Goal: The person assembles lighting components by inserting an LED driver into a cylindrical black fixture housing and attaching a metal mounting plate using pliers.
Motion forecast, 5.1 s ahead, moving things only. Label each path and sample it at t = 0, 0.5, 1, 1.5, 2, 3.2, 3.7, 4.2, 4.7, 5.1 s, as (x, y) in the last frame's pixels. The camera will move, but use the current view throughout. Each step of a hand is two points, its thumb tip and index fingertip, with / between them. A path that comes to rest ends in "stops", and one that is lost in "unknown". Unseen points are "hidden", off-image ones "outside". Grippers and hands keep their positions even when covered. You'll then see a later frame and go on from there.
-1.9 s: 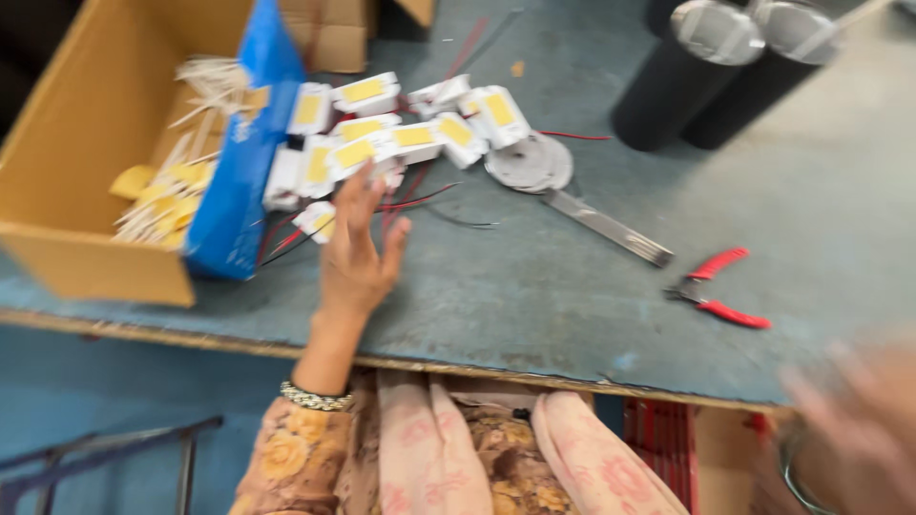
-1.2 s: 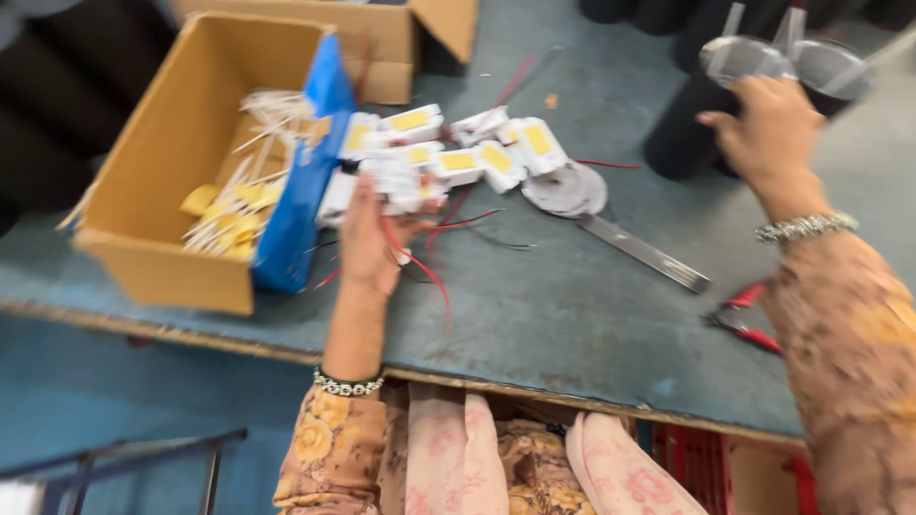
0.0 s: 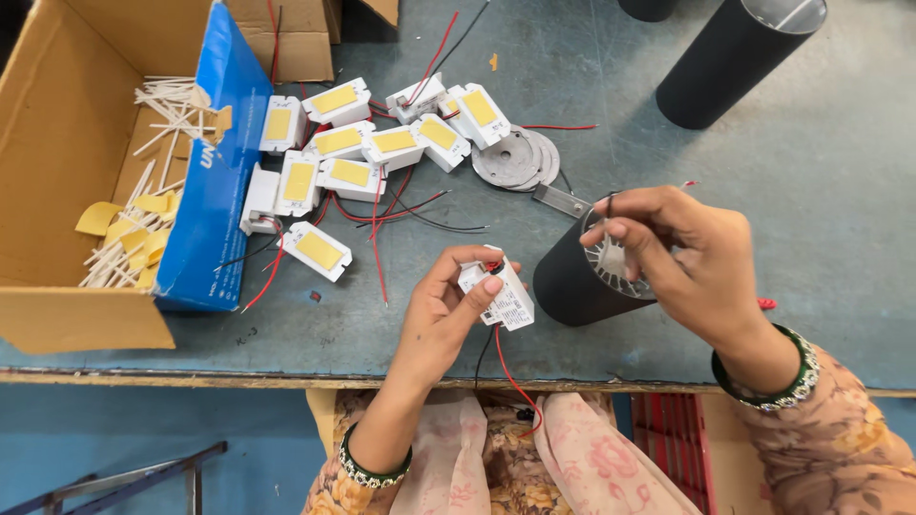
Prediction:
white LED driver with red and black wires: (499, 290) (494, 296) (525, 291) (532, 310) (535, 318) (541, 316) (547, 313) (553, 304) (536, 296) (542, 291)
left hand: (494, 281)/(497, 256) (477, 280)/(489, 260) (519, 285)/(530, 260) (528, 308)/(539, 280) (534, 322)/(527, 307) (544, 317)/(518, 304) (550, 313)/(519, 297) (558, 302)/(535, 279) (528, 289)/(505, 258) (536, 286)/(522, 260)
right hand: (621, 218)/(612, 214) (558, 324)/(561, 308) (589, 293)/(595, 285) (580, 302)/(580, 291) (581, 313)/(579, 300) (579, 319)/(577, 301) (585, 314)/(584, 300) (589, 305)/(589, 293) (693, 202)/(703, 174) (573, 282)/(577, 266)

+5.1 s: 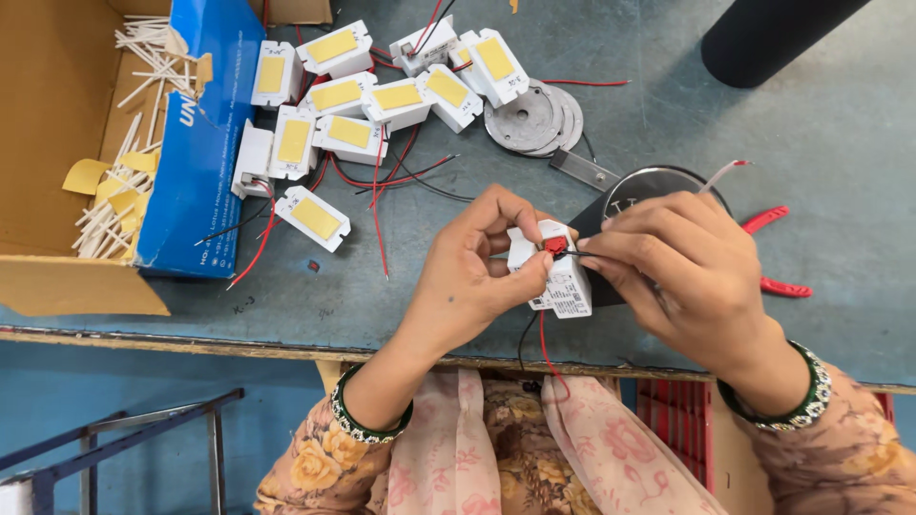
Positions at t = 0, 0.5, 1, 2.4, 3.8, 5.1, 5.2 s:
white LED driver with red and black wires: (555, 269) (555, 266) (559, 271) (561, 285) (581, 281) (558, 272) (560, 272)
left hand: (549, 262)/(535, 234) (548, 257)/(564, 240) (527, 269)/(546, 220) (547, 281)/(559, 241) (573, 290)/(573, 227) (533, 257)/(551, 243) (538, 257)/(557, 242)
right hand: (590, 261)/(597, 244) (598, 298)/(595, 282) (583, 326)/(579, 309) (599, 283)/(600, 273) (602, 279)/(599, 260) (684, 208)/(692, 199) (645, 219)/(656, 214)

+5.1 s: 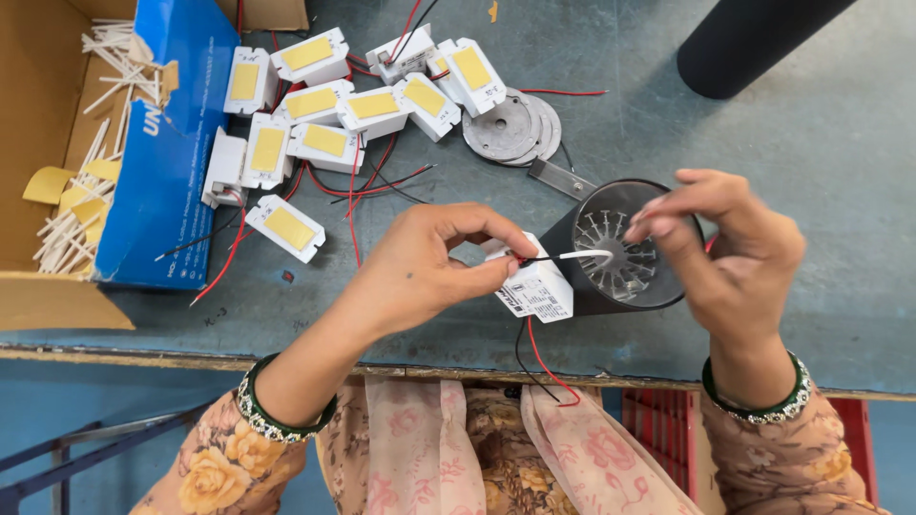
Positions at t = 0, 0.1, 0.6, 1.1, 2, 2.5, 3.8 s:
white LED driver with red and black wires: (534, 282) (536, 282) (532, 281) (532, 264) (557, 273) hidden (532, 311)
left hand: (509, 267)/(528, 252) (514, 267)/(533, 252) (533, 271)/(540, 245) (547, 262)/(522, 210) (551, 276)/(554, 233) (562, 285)/(571, 227) (540, 247)/(546, 227)
right hand: (657, 218)/(665, 210) (620, 229)/(630, 224) (583, 258)/(580, 243) (580, 262)/(586, 246) (577, 272)/(589, 265) (582, 273)/(588, 257) (573, 347)/(509, 334)

